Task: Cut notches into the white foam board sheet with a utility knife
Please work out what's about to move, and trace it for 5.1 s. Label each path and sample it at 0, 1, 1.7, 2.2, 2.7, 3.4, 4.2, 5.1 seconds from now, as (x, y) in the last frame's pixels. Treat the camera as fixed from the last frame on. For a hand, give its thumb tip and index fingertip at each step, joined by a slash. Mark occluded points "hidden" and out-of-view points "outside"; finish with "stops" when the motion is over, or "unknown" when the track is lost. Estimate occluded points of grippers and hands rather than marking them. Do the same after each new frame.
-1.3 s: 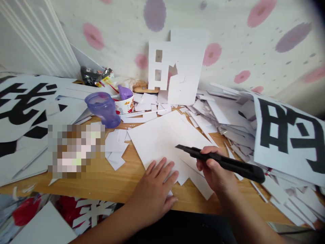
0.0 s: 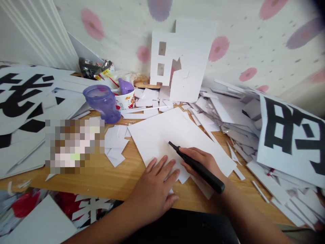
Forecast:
black utility knife: (197, 167) (204, 176) (219, 194) (238, 217) (285, 230) (208, 168) (207, 174) (225, 196)
left hand: (173, 197)/(180, 173) (176, 191)/(179, 171) (174, 188)/(178, 171) (174, 187)/(177, 171) (172, 190)/(177, 172) (172, 188)/(176, 167) (172, 186)/(178, 168) (170, 184)/(177, 168)
right hand: (183, 162)/(178, 151) (192, 171)/(184, 160) (205, 187)/(195, 174) (219, 204)/(211, 191) (260, 218)/(252, 196) (192, 166)/(186, 153) (192, 171)/(183, 160) (206, 189)/(196, 176)

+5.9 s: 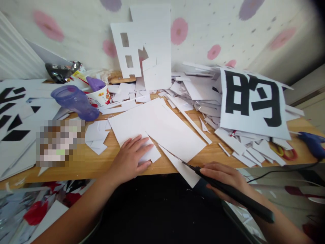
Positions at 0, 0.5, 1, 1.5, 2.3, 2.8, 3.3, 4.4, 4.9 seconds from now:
black utility knife: (226, 190) (224, 180) (220, 168) (218, 164) (251, 162) (251, 172) (249, 142) (251, 171) (217, 175)
white foam board sheet: (153, 129) (153, 129) (153, 129) (152, 132) (149, 110) (150, 113) (147, 117) (141, 117) (127, 115)
triangular white foam offcut: (183, 169) (179, 152) (173, 130) (120, 88) stops
left hand: (149, 160)/(152, 146) (159, 149)/(159, 143) (177, 132)/(171, 137) (133, 115)/(132, 109) (101, 102)/(98, 105) (114, 126)/(114, 122) (110, 132)/(110, 126) (103, 135)/(103, 127) (86, 138)/(84, 128)

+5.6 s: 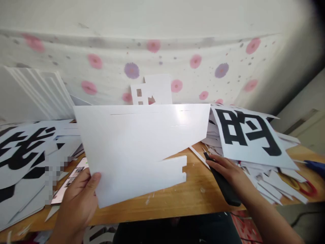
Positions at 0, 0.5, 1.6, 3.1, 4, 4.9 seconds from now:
black utility knife: (221, 179) (210, 180) hidden (248, 176) (217, 150) (183, 146)
white foam board sheet: (140, 148) (151, 153) (180, 143) (165, 155) (173, 167) (171, 168)
left hand: (106, 171)/(102, 163) (112, 166)/(114, 160) (120, 160)/(125, 153) (143, 160)/(138, 149) (146, 150)/(140, 142) (164, 173)/(167, 157)
right hand: (219, 172)/(206, 163) (214, 172)/(203, 164) (195, 166)/(191, 160) (254, 165)/(237, 157) (226, 146)/(217, 144) (175, 150)/(176, 148)

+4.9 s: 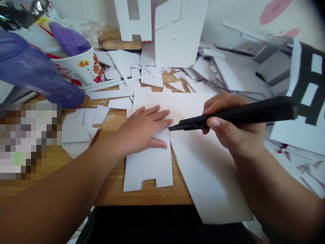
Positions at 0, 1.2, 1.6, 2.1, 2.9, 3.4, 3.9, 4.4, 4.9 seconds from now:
black utility knife: (236, 116) (235, 136) (238, 136) (244, 128) (319, 160) (297, 233) outside (242, 178) (230, 178)
white foam board sheet: (180, 142) (180, 142) (180, 142) (180, 142) (171, 131) (173, 133) (169, 151) (164, 162) (164, 162)
right hand: (207, 122)/(208, 116) (187, 136)/(186, 132) (190, 138)/(187, 134) (196, 138)/(191, 131) (251, 142)/(252, 137) (246, 214)/(239, 197) (276, 173)/(272, 167) (195, 151)/(198, 144) (188, 150)/(191, 144)

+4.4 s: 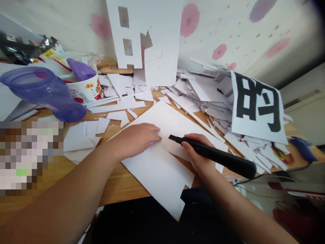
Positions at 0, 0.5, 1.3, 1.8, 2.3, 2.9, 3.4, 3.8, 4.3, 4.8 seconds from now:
black utility knife: (213, 155) (207, 156) (202, 168) (200, 171) (203, 172) (202, 168) (200, 170) (202, 171) (212, 173) (209, 131)
right hand: (183, 143)/(184, 138) (178, 143)/(180, 139) (175, 149)/(176, 145) (173, 154)/(175, 148) (174, 154)/(175, 148) (175, 151)/(176, 147) (175, 152)/(176, 149) (177, 153)/(177, 149) (183, 153)/(183, 149) (183, 137)/(181, 131)

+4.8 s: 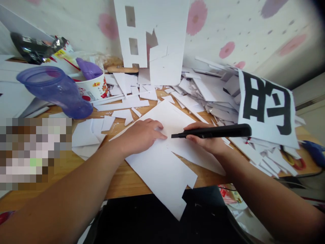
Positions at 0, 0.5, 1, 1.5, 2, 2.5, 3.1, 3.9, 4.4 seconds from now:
black utility knife: (213, 132) (200, 117) (197, 113) (197, 114) (198, 114) (198, 115) (214, 124) (212, 137) (214, 138)
right hand: (186, 137)/(185, 131) (184, 132)/(180, 127) (182, 129)/(179, 127) (183, 130)/(178, 127) (183, 129)/(179, 127) (184, 130)/(179, 128) (186, 130)/(186, 124) (184, 139)/(184, 133) (187, 140)/(186, 135)

